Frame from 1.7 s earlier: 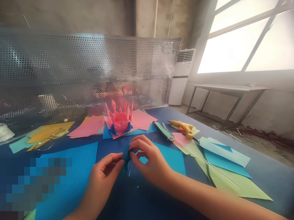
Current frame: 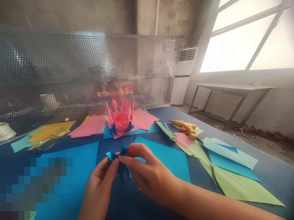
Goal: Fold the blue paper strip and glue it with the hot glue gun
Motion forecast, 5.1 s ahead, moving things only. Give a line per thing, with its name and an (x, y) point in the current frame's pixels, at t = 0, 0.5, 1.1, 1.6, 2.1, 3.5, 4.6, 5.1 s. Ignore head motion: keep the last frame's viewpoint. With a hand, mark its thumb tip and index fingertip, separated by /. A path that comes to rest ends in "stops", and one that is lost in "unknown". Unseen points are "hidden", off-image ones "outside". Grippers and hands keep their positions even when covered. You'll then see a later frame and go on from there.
folded blue paper strip: (120, 161) (120, 165) (125, 165) (120, 170) (121, 168) (118, 164) (122, 158) (124, 158)
left hand: (117, 156)/(119, 157) (123, 160)/(126, 157) (124, 165)/(124, 160) (123, 166)/(122, 161) (126, 165)/(124, 162) (128, 162)/(122, 157) (126, 162)/(123, 154) (125, 160)/(117, 152)
right hand: (133, 166)/(118, 160) (128, 168)/(121, 167) (127, 173)/(133, 170) (128, 174)/(132, 174) (128, 171)/(132, 171) (129, 160)/(128, 162) (123, 173)/(129, 165) (123, 162)/(130, 167)

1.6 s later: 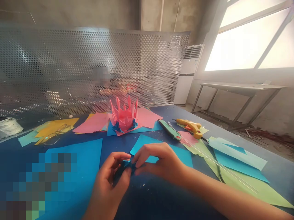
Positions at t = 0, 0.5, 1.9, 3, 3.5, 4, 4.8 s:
folded blue paper strip: (126, 167) (126, 165) (124, 161) (127, 155) stops
left hand: (128, 163)/(127, 158) (131, 162)/(129, 159) (133, 159)/(127, 154) (131, 159)/(127, 151) (130, 157)/(121, 149) (129, 160)/(130, 153) (133, 157)/(130, 149)
right hand: (134, 171)/(138, 171) (134, 168)/(138, 168) (135, 157)/(134, 159) (128, 169)/(133, 162) (129, 159)/(135, 164) (126, 169)/(135, 166) (129, 168)/(135, 164)

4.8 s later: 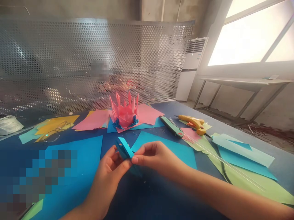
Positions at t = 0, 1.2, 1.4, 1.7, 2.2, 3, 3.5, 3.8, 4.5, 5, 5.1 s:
folded blue paper strip: (128, 154) (124, 153) (123, 153) (120, 157) (118, 153) (125, 151) (129, 154) (129, 151) (127, 154) (126, 153) (125, 152)
left hand: (134, 154)/(131, 146) (131, 151)/(121, 144) (131, 152)/(121, 143) (131, 154)/(119, 142) (128, 151)/(119, 143) (133, 151)/(126, 148) (131, 152)/(124, 146) (132, 152)/(128, 161) (131, 152)/(123, 164) (127, 150)/(125, 158) (126, 150)/(124, 157)
right hand: (130, 166)/(136, 162) (134, 153)/(131, 151) (134, 153)/(131, 155) (132, 158)/(127, 157) (128, 159)/(127, 158) (134, 156)/(131, 144) (127, 157)/(139, 164) (127, 154)/(139, 162) (125, 164)/(136, 168) (125, 165)/(138, 169) (125, 164)/(135, 167)

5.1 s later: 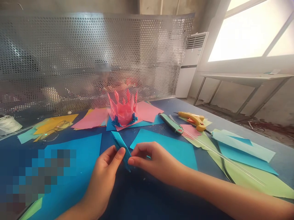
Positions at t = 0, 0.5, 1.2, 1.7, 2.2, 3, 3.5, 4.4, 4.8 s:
folded blue paper strip: (123, 150) (123, 148) (128, 153) (132, 158) (134, 154) (132, 156) (134, 158) stops
left hand: (124, 147)/(123, 155) (132, 151)/(132, 154) (138, 158)/(131, 163) (133, 155)/(130, 157) (135, 156)/(131, 155) (129, 153)/(127, 155) (130, 151)/(122, 149) (131, 151)/(126, 149) (128, 148)/(122, 142)
right hand: (122, 162)/(134, 164) (130, 163)/(136, 168) (136, 168)/(137, 172) (133, 153)/(137, 151) (142, 147)/(136, 147) (137, 153)/(129, 153) (135, 151)/(130, 152) (138, 154)/(135, 159) (136, 153)/(133, 158)

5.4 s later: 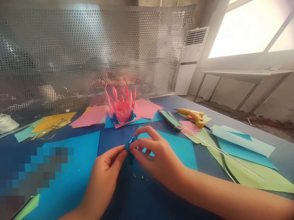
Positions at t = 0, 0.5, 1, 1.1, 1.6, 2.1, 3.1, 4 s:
folded blue paper strip: (130, 150) (126, 144) (124, 148) (126, 150) (126, 152) (126, 148) (126, 153) (124, 154)
left hand: (129, 148)/(129, 145) (126, 144)/(125, 142) (126, 144)/(127, 139) (127, 146)/(128, 141) (127, 148)/(127, 143) (130, 149)/(124, 140) (131, 151)/(127, 147) (134, 152)/(129, 148)
right hand: (136, 149)/(131, 152) (134, 154)/(123, 150) (136, 152)/(127, 144) (132, 156)/(126, 147) (130, 159)/(135, 154) (130, 151)/(141, 152) (134, 152)/(129, 150) (133, 151)/(133, 146)

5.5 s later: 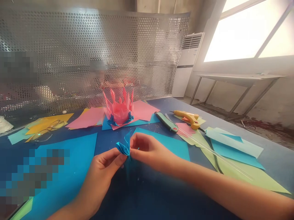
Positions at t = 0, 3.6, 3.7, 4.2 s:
folded blue paper strip: (126, 150) (118, 148) (118, 147) (116, 149)
yellow hot glue gun: (187, 117) (183, 99) (180, 96) (155, 118)
left hand: (127, 152)/(129, 155) (116, 146)/(116, 148) (116, 145)/(116, 147) (112, 147)/(112, 145)
right hand: (124, 154)/(132, 151) (181, 102)/(184, 99) (177, 100)/(180, 97) (149, 118)/(150, 113)

